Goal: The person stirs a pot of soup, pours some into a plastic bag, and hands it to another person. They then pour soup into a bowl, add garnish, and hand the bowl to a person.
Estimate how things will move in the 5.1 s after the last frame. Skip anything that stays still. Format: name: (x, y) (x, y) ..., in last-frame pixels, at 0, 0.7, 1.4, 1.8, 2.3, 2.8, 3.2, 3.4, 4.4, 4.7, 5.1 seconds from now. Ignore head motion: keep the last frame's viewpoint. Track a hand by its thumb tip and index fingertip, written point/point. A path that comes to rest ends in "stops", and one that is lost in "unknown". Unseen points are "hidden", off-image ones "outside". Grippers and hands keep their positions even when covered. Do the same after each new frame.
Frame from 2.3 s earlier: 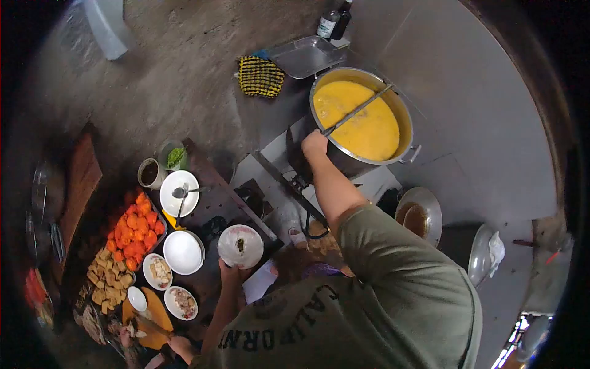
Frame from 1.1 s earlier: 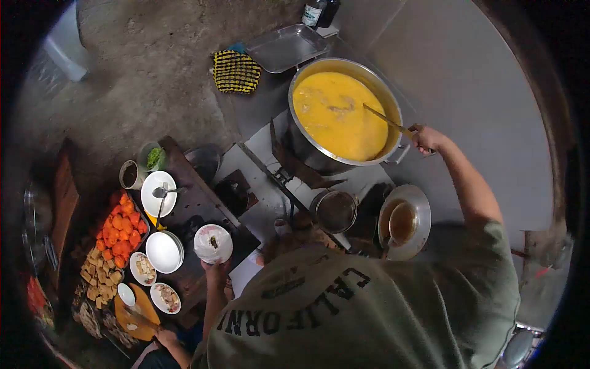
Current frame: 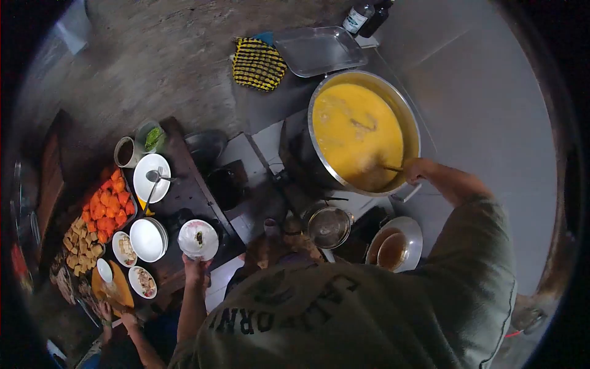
long metal ladle: (395, 169) (392, 133) (401, 175) (378, 177) (375, 169) (388, 170) (391, 171) (384, 178) (388, 171) (392, 150) (396, 141)
white bowl with pink pattern: (198, 240) (200, 239) (207, 241) (203, 235) (191, 242) (193, 230) (194, 226) (195, 230) (196, 219) (199, 214) (202, 207)
clear plastic bag: (198, 238) (200, 237) (208, 239) (202, 233) (191, 240) (193, 228) (193, 223) (195, 227) (196, 216) (199, 211) (201, 205)
left hand: (201, 256)/(191, 248) (204, 259)/(191, 246) (211, 260)/(197, 248) (205, 253)/(193, 242) (193, 261)/(180, 250) (194, 251)/(181, 239) (194, 247)/(181, 234) (195, 252)/(181, 238) (197, 242)/(183, 228) (199, 238)/(188, 225) (201, 229)/(188, 217)
right hand: (409, 181)/(408, 181) (415, 152)/(415, 145) (413, 188)/(416, 187) (390, 192)/(391, 194) (373, 178)/(374, 179) (394, 199)/(394, 197) (404, 187)/(402, 189) (383, 198)/(383, 201) (393, 196)/(396, 200) (402, 174)/(402, 177) (403, 156)/(404, 154)

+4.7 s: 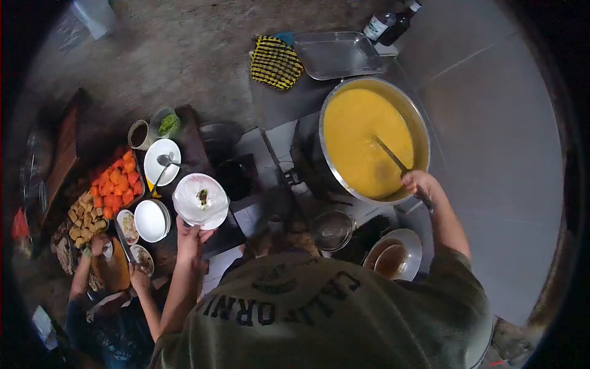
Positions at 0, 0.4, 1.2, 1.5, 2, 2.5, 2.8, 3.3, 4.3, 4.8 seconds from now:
long metal ladle: (396, 161) (402, 152) (369, 169) (393, 174) (394, 188) (401, 185) (386, 178) (415, 183) (398, 194) (419, 218)
white bowl with pink pattern: (201, 201) (204, 195) (202, 200) (209, 201) (210, 204) (210, 200) (222, 188) (247, 179) (319, 151) (326, 147)
clear plastic bag: (201, 198) (204, 193) (202, 198) (209, 198) (210, 201) (210, 197) (222, 185) (248, 177) (320, 150) (325, 146)
left hand: (198, 224)/(189, 210) (201, 215)/(190, 203) (197, 220)/(188, 207) (205, 221)/(195, 207) (203, 223)/(194, 209) (204, 222)/(193, 204) (213, 212)/(202, 192) (234, 200)/(227, 179) (300, 167)/(298, 145) (308, 161)/(313, 143)
right hand: (404, 185)/(403, 188) (407, 168)/(409, 165) (375, 174)/(379, 175) (392, 196)/(393, 198) (399, 206)/(400, 207) (406, 202)/(409, 205) (388, 190)/(387, 191) (405, 240)/(408, 236) (390, 243)/(390, 242) (432, 256)/(439, 258)

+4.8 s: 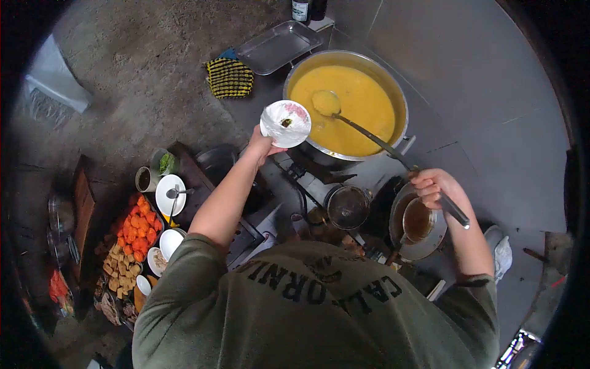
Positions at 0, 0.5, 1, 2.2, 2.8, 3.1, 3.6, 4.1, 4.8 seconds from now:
long metal ladle: (383, 145) (412, 131) (402, 124) (400, 130) (392, 133) (399, 121) (362, 142) (393, 120) (391, 125)
white bowl with pink pattern: (286, 124) (313, 108) (322, 96) (294, 105) (320, 100) (312, 95) (292, 98) (292, 103) (314, 98)
clear plastic bag: (285, 124) (312, 108) (321, 97) (294, 104) (319, 101) (312, 94) (292, 96) (292, 101) (314, 97)
left hand: (274, 140)/(275, 125) (299, 120)/(301, 106) (311, 105)/(311, 93) (285, 117)/(287, 104) (310, 110)/(309, 95) (304, 107)/(303, 93) (286, 109)/(284, 98) (284, 112)/(285, 103) (305, 107)/(305, 93)
right hand: (416, 177)/(425, 177) (471, 205)/(474, 196) (453, 225)/(457, 217) (456, 185)/(454, 178) (447, 222)/(449, 214) (456, 208)/(456, 198) (387, 177)/(389, 177) (453, 179)/(451, 173) (447, 229)/(446, 218)

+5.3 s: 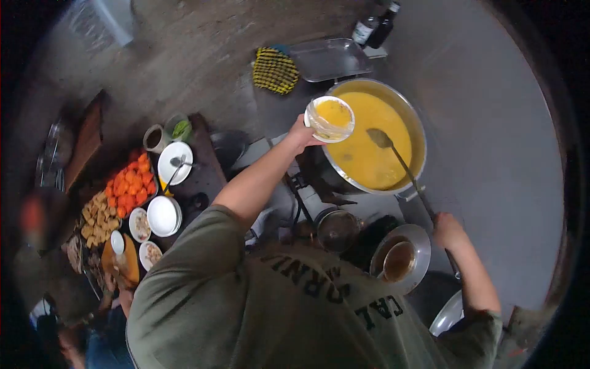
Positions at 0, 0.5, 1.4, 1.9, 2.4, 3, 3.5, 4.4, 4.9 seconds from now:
long metal ladle: (410, 175) (359, 199) (363, 223) (363, 223) (363, 223) (363, 223) (363, 223) hidden hidden
white bowl with pink pattern: (329, 119) (245, 165) (212, 223) stops
clear plastic bag: (329, 117) (239, 166) (194, 226) (187, 231) (187, 231) (187, 228) (181, 232) (161, 246) (100, 304)
left hand: (320, 128)/(315, 114) (221, 189)/(214, 173) (194, 241)/(187, 234) (176, 239)/(170, 231) (176, 234)/(173, 226) (164, 234)/(161, 232) (156, 249)/(142, 241) (140, 277)/(139, 270) (66, 294)/(66, 282)
right hand: (437, 232)/(437, 227) (374, 207)/(375, 200) (188, 225)/(189, 224) (180, 226)/(181, 221) (171, 230)/(164, 216) (186, 236)/(179, 217) (188, 234)/(180, 222) (153, 261)/(149, 257) (61, 322)/(63, 315)

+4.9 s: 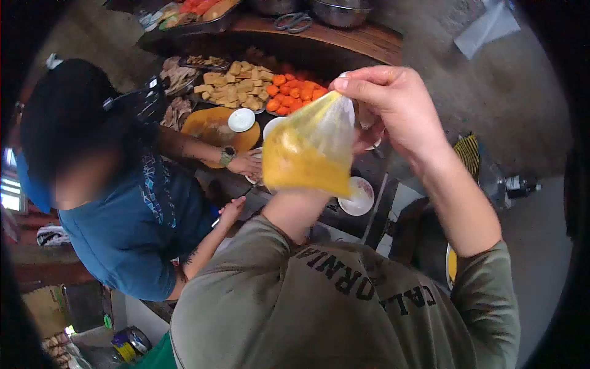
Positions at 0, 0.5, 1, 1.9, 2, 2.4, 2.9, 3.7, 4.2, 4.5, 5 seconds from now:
clear plastic bag: (312, 148) (335, 142) (321, 198) (316, 193) (316, 194) (299, 225) (111, 349) (33, 283) hidden hidden hidden
left hand: (377, 98)/(390, 97) (350, 140)/(354, 145) (324, 184)/(315, 189) (306, 197)/(305, 191) (309, 199)/(310, 192) (290, 231)/(287, 228) (87, 345)/(84, 341) unknown
right hand: (341, 84)/(339, 88) (345, 126)/(345, 124) (330, 195)/(327, 185) (315, 223)/(314, 196) (315, 222)/(315, 193) (332, 248)/(312, 225) (357, 229)/(347, 207) (365, 220)/(319, 183) (465, 98)/(413, 70) (474, 95)/(438, 73) (465, 112)/(453, 104)

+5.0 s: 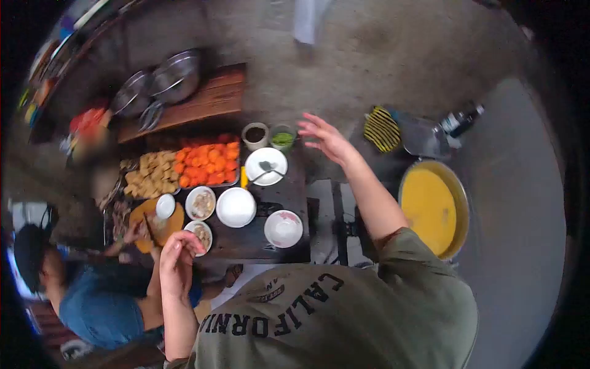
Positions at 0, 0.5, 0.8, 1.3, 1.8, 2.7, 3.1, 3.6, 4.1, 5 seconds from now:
blue cloth: (392, 113) (392, 113) (392, 113) (390, 110) (384, 88) (376, 146) (390, 117) (384, 109) (389, 124) (389, 124)
clear plastic bag: hidden hidden hidden hidden hidden hidden hidden outside outside (242, 262)
left hand: (177, 243)/(193, 238) (374, 140)/(369, 129) (397, 116)/(398, 107) (392, 109)/(389, 106) (390, 78)/(385, 75) (380, 126)/(374, 136) (373, 98)/(371, 97) (310, 5)/(299, 4) outside (215, 234)/(200, 209)
right hand: (312, 125)/(305, 117) (402, 152)/(385, 148) (410, 133)/(411, 131) (387, 128)/(396, 121) (380, 118)/(388, 114) (375, 138)/(364, 144) (384, 118)/(392, 113) (381, 106)/(388, 110) (365, 128)/(364, 125) (240, 236)/(240, 241)

